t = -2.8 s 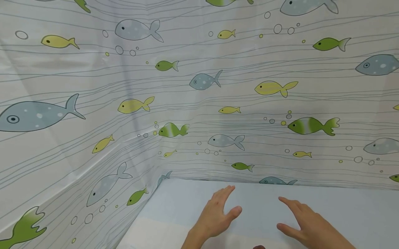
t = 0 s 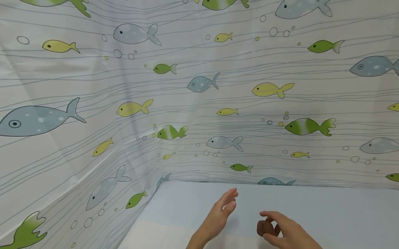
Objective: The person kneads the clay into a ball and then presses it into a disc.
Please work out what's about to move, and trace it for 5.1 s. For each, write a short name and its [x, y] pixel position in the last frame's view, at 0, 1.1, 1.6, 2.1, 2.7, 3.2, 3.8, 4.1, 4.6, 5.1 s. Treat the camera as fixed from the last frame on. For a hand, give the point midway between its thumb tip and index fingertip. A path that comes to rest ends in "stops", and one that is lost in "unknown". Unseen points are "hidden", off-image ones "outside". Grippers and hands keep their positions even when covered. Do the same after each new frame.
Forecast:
brown clay lump: [265, 228] [260, 220] [257, 221] [259, 219] [265, 224] [268, 225] [277, 222] [279, 220] [270, 221] [258, 221]
left hand: [234, 196] [250, 201] [254, 200] [252, 199] [260, 198] [263, 203] [272, 207] [275, 208] [258, 197] [244, 190]
right hand: [259, 227] [255, 219] [248, 217] [249, 213] [265, 199] [271, 195] [281, 189] [284, 189] [273, 193] [265, 202]

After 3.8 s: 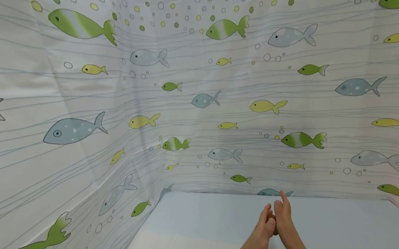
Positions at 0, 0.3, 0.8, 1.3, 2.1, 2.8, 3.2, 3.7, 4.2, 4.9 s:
brown clay lump: [274, 225] [275, 222] [267, 223] [256, 222] [260, 225] [269, 224] [277, 224] [276, 223] [259, 223] [251, 224]
left hand: [269, 211] [272, 211] [256, 200] [244, 194] [251, 197] [261, 202] [267, 204] [263, 201] [243, 194] [236, 193]
right hand: [278, 194] [280, 194] [269, 197] [262, 205] [268, 202] [280, 199] [288, 197] [279, 197] [260, 202] [257, 208]

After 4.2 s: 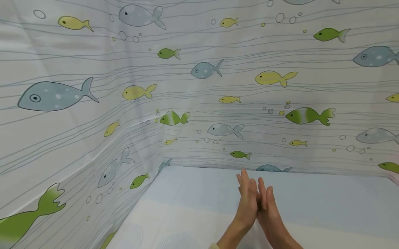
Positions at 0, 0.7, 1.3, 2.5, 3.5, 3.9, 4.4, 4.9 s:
brown clay lump: [259, 201] [251, 202] [259, 202] [277, 205] [258, 203] [266, 204] [274, 209] [270, 203]
left hand: [244, 173] [236, 172] [249, 178] [274, 202] [248, 173] [258, 176] [269, 181] [262, 179]
right hand: [261, 181] [258, 187] [268, 182] [288, 178] unknown

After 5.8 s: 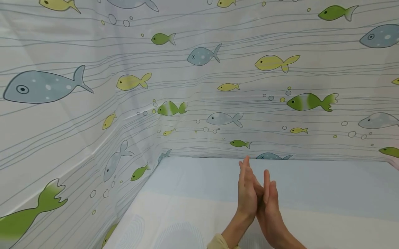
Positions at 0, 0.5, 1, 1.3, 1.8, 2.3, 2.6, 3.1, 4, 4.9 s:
brown clay lump: [259, 196] [256, 194] [282, 194] [286, 193] [283, 192] [265, 193] [253, 192] [249, 192] [282, 194] [272, 194]
left hand: [245, 161] [242, 162] [273, 175] [279, 178] [277, 176] [253, 166] [239, 159] [235, 159] [273, 174] [256, 168]
right hand: [269, 175] [269, 174] [293, 162] [296, 160] [296, 161] [275, 169] [263, 176] [261, 177] [291, 158] [274, 167]

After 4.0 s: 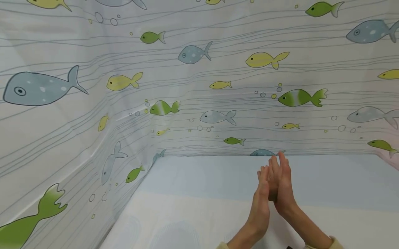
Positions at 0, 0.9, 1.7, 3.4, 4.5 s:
brown clay lump: [272, 191] [262, 192] [240, 191] [258, 192] [239, 191]
left hand: [263, 172] [247, 166] [222, 157] [245, 162] [219, 155]
right hand: [281, 155] [264, 164] [247, 174] [262, 168] unknown

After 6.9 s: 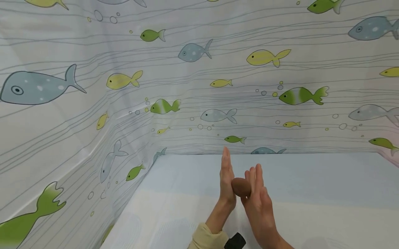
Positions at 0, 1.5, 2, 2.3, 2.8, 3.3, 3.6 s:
brown clay lump: [241, 187] [277, 187] [264, 190] [256, 189] [244, 191] [255, 186] [275, 187]
left hand: [223, 153] [267, 170] [252, 162] [240, 157] [224, 154] [243, 160] [263, 169]
right hand: [258, 174] [291, 155] [271, 166] [264, 172] [250, 180] [254, 170] [285, 158]

